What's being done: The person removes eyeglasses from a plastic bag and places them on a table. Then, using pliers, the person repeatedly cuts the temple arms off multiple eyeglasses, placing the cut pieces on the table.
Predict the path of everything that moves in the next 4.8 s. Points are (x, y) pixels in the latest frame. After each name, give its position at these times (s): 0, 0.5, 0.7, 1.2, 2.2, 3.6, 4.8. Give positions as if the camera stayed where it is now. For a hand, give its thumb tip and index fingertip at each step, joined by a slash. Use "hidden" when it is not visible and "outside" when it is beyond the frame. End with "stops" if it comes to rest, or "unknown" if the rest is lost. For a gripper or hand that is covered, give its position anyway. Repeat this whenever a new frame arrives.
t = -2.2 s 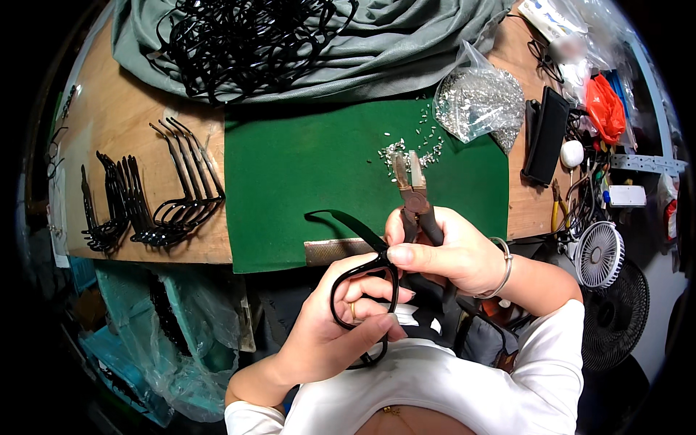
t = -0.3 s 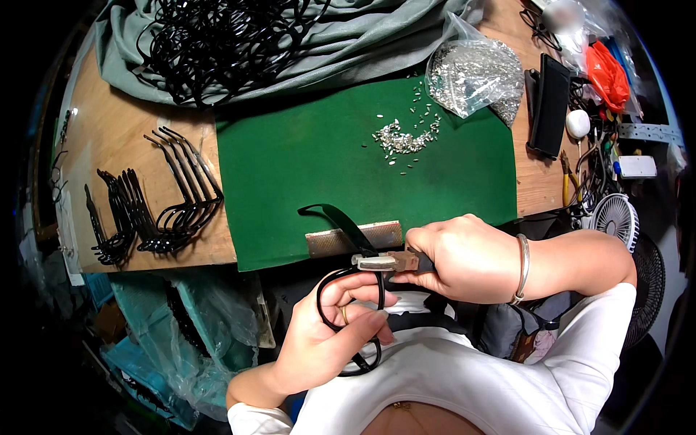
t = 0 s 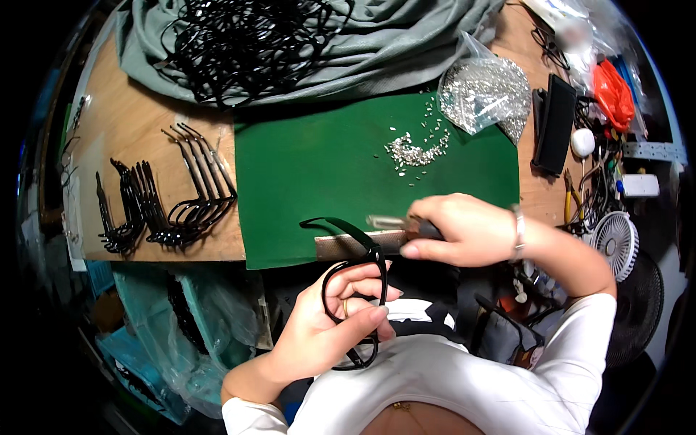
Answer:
flat-jaw pliers with dark handles: (411, 227) (413, 206) (414, 200) (408, 206) (429, 178) (395, 179) (420, 216)
black eyeglass frame: (356, 301) (215, 199) (184, 224) hidden hidden hidden hidden
nested stack of black eyeglass frames: (183, 209) (183, 209) (189, 209) (113, 213) stops
black eyeglass frame: hidden hidden hidden hidden hidden (310, 196) (334, 189)
left hand: (376, 315)/(380, 266) (234, 216)/(225, 184) (204, 223)/(184, 202) (115, 216)/(112, 203) (311, 37)/(302, 28) (374, 272)/(298, 200) (401, 278)/(320, 187)
right hand: (410, 255)/(422, 233) (407, 228)/(417, 214) (409, 222)/(418, 210) (403, 225)/(412, 213) (405, 217)/(402, 202) (408, 196)/(411, 181) (392, 257)/(394, 255)

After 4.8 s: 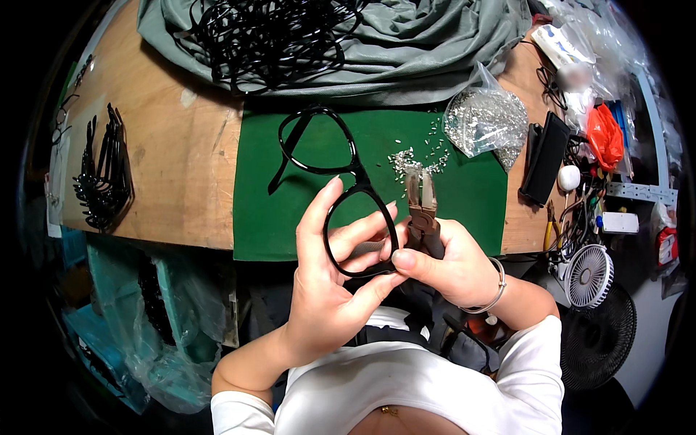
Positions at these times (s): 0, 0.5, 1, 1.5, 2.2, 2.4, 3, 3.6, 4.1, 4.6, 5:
flat-jaw pliers with dark handles: (423, 220) (417, 216) (416, 215) (393, 286) (404, 245) (426, 209) (426, 195) (407, 192) (409, 196) (403, 273) (396, 268)
black eyeglass frame: (346, 185) (341, 182) (341, 180) (337, 187) (349, 185) (325, 214) (350, 254) (367, 257) (358, 282) (347, 293) (357, 293)
left hand: (398, 278)/(333, 181) (394, 279)/(328, 179) (392, 276)/(329, 179) (368, 299)/(304, 188) (369, 277)/(313, 183) (351, 291)/(305, 222) (356, 275)/(352, 262) (380, 281)/(368, 234) (376, 306)/(369, 250) (361, 324)/(369, 279) (366, 318)/(372, 271)
right hand: (395, 255)/(393, 255) (392, 252)/(392, 254) (388, 255)/(392, 257) (394, 315)/(394, 304) (398, 273)/(402, 252) (422, 225)/(426, 212) (421, 213)/(425, 202) (381, 227)/(386, 232) (386, 243)/(385, 238) (400, 297)/(406, 286) (395, 288)/(410, 271)

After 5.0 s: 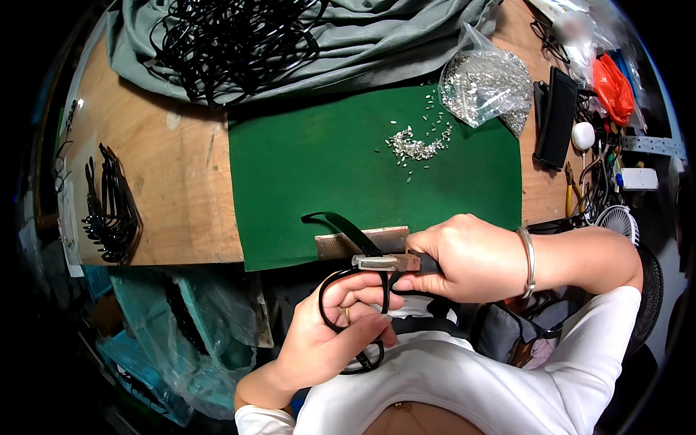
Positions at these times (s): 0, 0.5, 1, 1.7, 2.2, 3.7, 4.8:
flat-jaw pliers with dark handles: (406, 262) (411, 203) (409, 222) (407, 170) (441, 216) (423, 186) (409, 271)
black eyeglass frame: (356, 304) (235, 222) (195, 216) stops
black eyeglass frame: hidden hidden hidden (291, 207) (324, 181) (308, 181) (332, 180)
left hand: (378, 320)/(380, 270) (266, 263)/(257, 221) (229, 89)/(222, 78) (356, 288)/(249, 211) (395, 255)/(310, 198) (381, 250)/(290, 192) (381, 288)/(302, 181)
right hand: (405, 286)/(422, 263) (406, 231)/(411, 215) (409, 238)/(412, 221) (419, 181)/(421, 166) (399, 244)/(405, 233) (414, 208)/(417, 193) (406, 302)/(418, 279)

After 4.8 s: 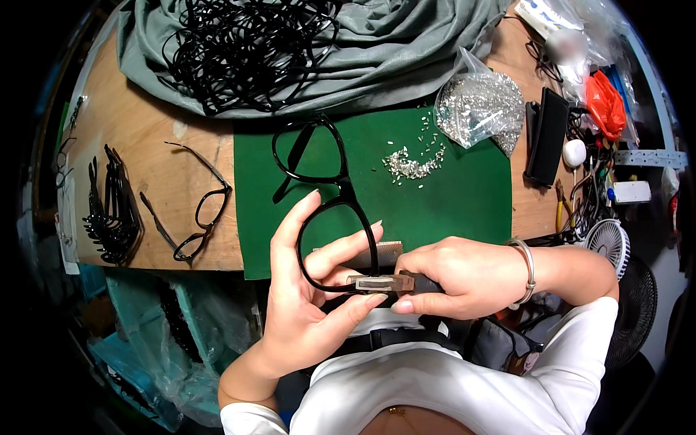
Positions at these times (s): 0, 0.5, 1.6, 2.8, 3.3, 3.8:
flat-jaw pliers with dark handles: (402, 283) (415, 222) (395, 180) (405, 203) (414, 276) (406, 273)
black eyeglass frame: (335, 196) (336, 190) (353, 279) (367, 287) (352, 308) (357, 309)
left hand: (377, 296)/(308, 196) (376, 282)/(314, 198) (372, 293)/(360, 248) (389, 304)/(375, 251) (371, 328)/(376, 282) (377, 325)/(380, 280)
right hand: (399, 311)/(411, 290) (412, 252)/(420, 237) (411, 195)/(409, 179) (386, 243)/(383, 244) (410, 304)/(414, 288) (407, 298)/(422, 276)

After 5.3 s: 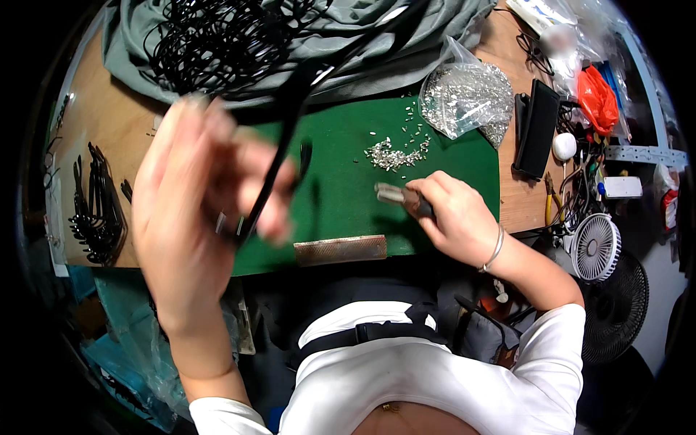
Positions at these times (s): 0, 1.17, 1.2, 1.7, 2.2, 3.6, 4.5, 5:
flat-jaw pliers with dark handles: (411, 199) (393, 209) (392, 212) (406, 249) (387, 280) (398, 177) (392, 187) (405, 271)
black eyeglass frame: (296, 103) (321, 183) (323, 184) (296, 197) (316, 195) (338, 267) (353, 278) (337, 304)
left hand: (202, 123)/(238, 121) (379, 270)/(302, 188) (379, 272)/(303, 185) (356, 299)/(271, 196) (358, 291)/(290, 194) (359, 282)/(366, 279) (380, 296)/(363, 237) (357, 328)/(360, 275)
right hand: (419, 214)/(414, 189) (371, 256)/(374, 252) (371, 257)/(373, 255) (397, 284)/(395, 272) (384, 304)/(400, 285) (408, 194)/(412, 180) (369, 228)/(376, 238) (400, 299)/(405, 285)

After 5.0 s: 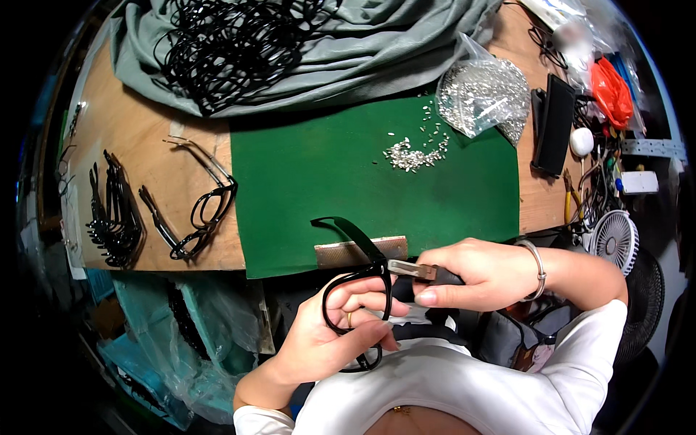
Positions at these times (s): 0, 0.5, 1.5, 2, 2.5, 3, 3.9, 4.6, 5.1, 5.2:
flat-jaw pliers with dark handles: (426, 272) (416, 269) (418, 210) (432, 211) (401, 187) (441, 224) (422, 215) (406, 286) (414, 226) (419, 212)
black eyeglass frame: (359, 304) (365, 306) (186, 229) (192, 232) (198, 235) stops
black eyeglass frame: hidden hidden hidden hidden (286, 227) (344, 187) (345, 183) (336, 200) (336, 187) (330, 211)
left hand: (378, 328)/(382, 275) (383, 324)/(386, 275) (206, 216)/(195, 206) (226, 82)/(220, 73) (254, 290)/(237, 253) (398, 275)/(315, 194) (399, 272)/(322, 192) (379, 300)/(306, 201) (382, 279)/(322, 191) (380, 300)/(322, 214)
right hand: (422, 300)/(426, 286) (412, 293)/(422, 267) (413, 233)/(417, 215) (441, 224)/(434, 194) (414, 198)/(414, 185) (411, 250)/(415, 235) (394, 259)/(402, 254) (402, 312)/(421, 289) (412, 254)/(420, 232) (416, 230)/(422, 211)

